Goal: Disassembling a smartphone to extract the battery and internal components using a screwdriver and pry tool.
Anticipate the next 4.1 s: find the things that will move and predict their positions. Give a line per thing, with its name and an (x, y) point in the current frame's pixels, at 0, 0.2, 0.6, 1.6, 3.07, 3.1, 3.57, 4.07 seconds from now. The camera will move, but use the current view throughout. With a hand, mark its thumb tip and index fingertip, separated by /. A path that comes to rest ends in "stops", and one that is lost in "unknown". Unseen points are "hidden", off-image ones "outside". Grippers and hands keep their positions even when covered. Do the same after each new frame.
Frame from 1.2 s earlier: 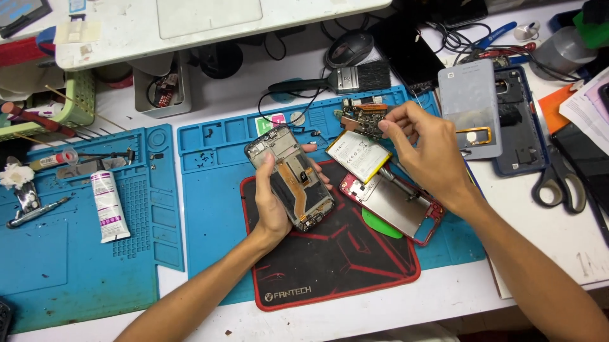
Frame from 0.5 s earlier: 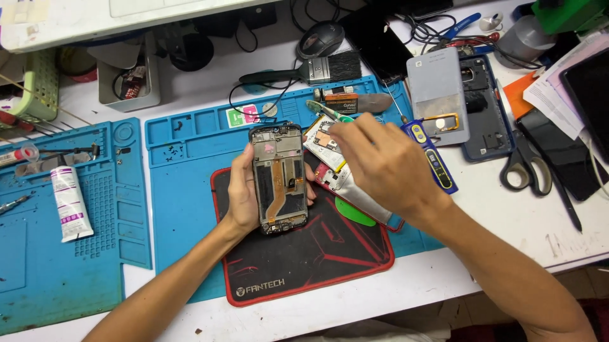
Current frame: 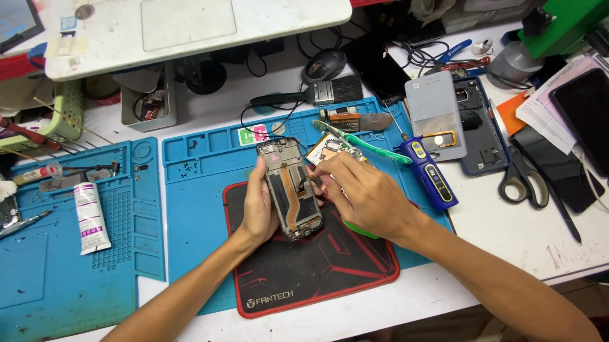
smartphone screen assembly: (290, 188) (282, 180) (293, 184) (308, 196) stops
left hand: (259, 164)/(309, 165) (247, 167)/(235, 132) (256, 170)/(248, 142) (285, 171)/(284, 157) unknown
right hand: (324, 178)/(316, 173) (311, 199)/(314, 185) (310, 206)/(304, 191) (380, 126)/(373, 114) (363, 145)/(360, 124) (362, 146)/(358, 127) (354, 149)/(351, 134) (377, 134)/(368, 120)

